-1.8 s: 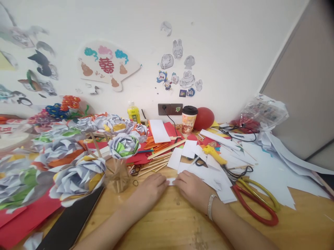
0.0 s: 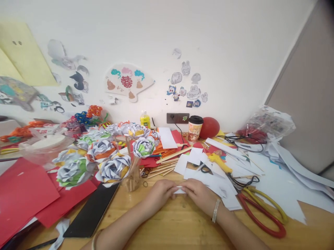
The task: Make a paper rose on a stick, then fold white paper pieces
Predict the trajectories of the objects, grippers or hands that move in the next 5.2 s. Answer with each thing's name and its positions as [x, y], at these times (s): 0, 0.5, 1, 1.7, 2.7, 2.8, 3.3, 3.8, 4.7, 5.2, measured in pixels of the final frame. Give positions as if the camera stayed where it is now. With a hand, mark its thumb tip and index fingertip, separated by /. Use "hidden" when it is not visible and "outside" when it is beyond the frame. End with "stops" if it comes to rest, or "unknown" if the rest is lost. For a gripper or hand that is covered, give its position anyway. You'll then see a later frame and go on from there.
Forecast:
narrow folded white paper strip: [180, 190] [184, 188] [178, 187] [180, 188] [184, 191] [183, 191] [180, 187] [181, 184] [180, 193] [167, 173]
left hand: [178, 188]/[175, 200] [185, 190]/[180, 198] [178, 182]/[172, 188] [180, 185]/[174, 190] [180, 190]/[178, 196] [180, 191]/[177, 195] [179, 190]/[173, 192] [174, 182]/[168, 186] [176, 192]/[171, 201] [162, 175]/[161, 182]
right hand: [182, 187]/[179, 192] [183, 182]/[184, 175] [183, 186]/[181, 188] [181, 191]/[179, 188] [183, 192]/[179, 191] [182, 195]/[178, 192] [183, 188]/[183, 186] [189, 184]/[182, 177] [184, 193]/[189, 198] [198, 181]/[195, 182]

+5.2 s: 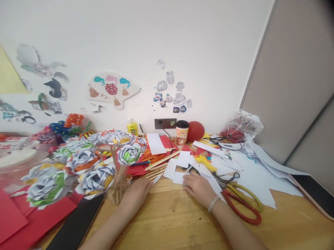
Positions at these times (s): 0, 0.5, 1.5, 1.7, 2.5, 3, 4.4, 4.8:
narrow folded white paper strip: [156, 180] [153, 181] [149, 184] stops
wider white paper piece: [194, 181] [193, 178] [171, 198] [172, 196] [172, 196] [172, 196] [177, 200] [173, 205]
left hand: [151, 182]/[150, 190] [150, 186]/[154, 187] [176, 215]/[176, 220] [177, 219]/[180, 212] [180, 224]/[179, 204] [176, 223]/[179, 205] [169, 202]/[172, 197] [168, 200]/[170, 209]
right hand: [187, 184]/[184, 185] [190, 180]/[189, 186] [177, 202]/[177, 206] [177, 198]/[176, 201] [178, 194]/[175, 195] [177, 193]/[175, 195] [182, 201]/[179, 197] [176, 201]/[172, 198]

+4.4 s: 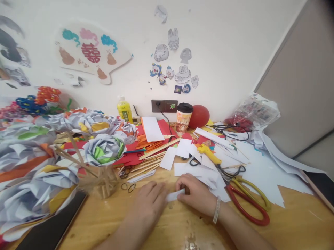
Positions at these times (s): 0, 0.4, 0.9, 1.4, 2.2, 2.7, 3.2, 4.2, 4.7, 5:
wider white paper piece: [175, 196] [169, 201] [171, 198] [166, 197] [167, 181] [168, 182] [168, 182] [170, 186] [168, 186] [168, 192]
left hand: [165, 200]/[168, 193] [164, 197]/[165, 206] [165, 199]/[167, 206] [164, 205]/[160, 211] [161, 190]/[155, 198] [163, 191]/[154, 199] [163, 192]/[156, 199] unknown
right hand: [181, 197]/[177, 193] [173, 197]/[169, 194] [171, 206]/[165, 194] [173, 192]/[169, 189] [294, 163]/[321, 166] [263, 154]/[265, 147] [205, 155]/[204, 148] [179, 178]/[173, 173] [173, 185]/[168, 180] [170, 187]/[166, 187]

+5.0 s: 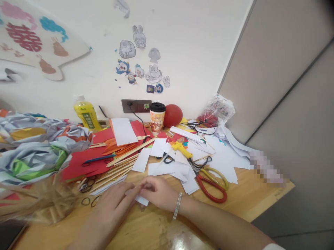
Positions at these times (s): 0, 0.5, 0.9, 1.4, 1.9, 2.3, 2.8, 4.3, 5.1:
wider white paper piece: [138, 197] [136, 199] [134, 197] [132, 202] [132, 197] [132, 196] [134, 193] stops
left hand: [130, 202]/[141, 188] [138, 209]/[143, 187] [137, 207]/[139, 184] [135, 214]/[135, 203] [135, 210]/[130, 219] [132, 213]/[134, 219] [133, 205]/[133, 208] [134, 202]/[131, 206] [137, 202]/[131, 205]
right hand: [140, 191]/[136, 193] [140, 203]/[133, 195] [137, 200]/[134, 190] [147, 201]/[135, 207] [143, 201]/[145, 208] [140, 205]/[142, 207] [141, 200]/[140, 202] [138, 203]/[141, 199] [148, 191]/[143, 192]

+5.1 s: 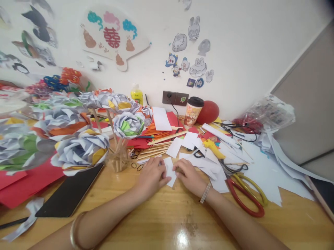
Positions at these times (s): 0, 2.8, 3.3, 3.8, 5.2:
wider white paper piece: [170, 171] [167, 177] [167, 177] [167, 177] [166, 154]
left hand: [168, 178]/[164, 179] [72, 178]/[73, 171] [126, 214]/[132, 203] [143, 202]/[148, 192] [169, 161]/[166, 157]

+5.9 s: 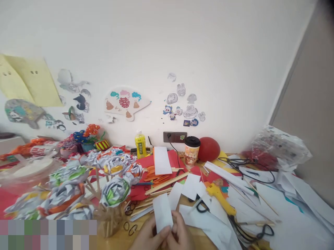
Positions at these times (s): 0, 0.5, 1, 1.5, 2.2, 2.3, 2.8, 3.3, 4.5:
wider white paper piece: [163, 213] [164, 224] [165, 237] [167, 231] [177, 236] [177, 238] [179, 235] stops

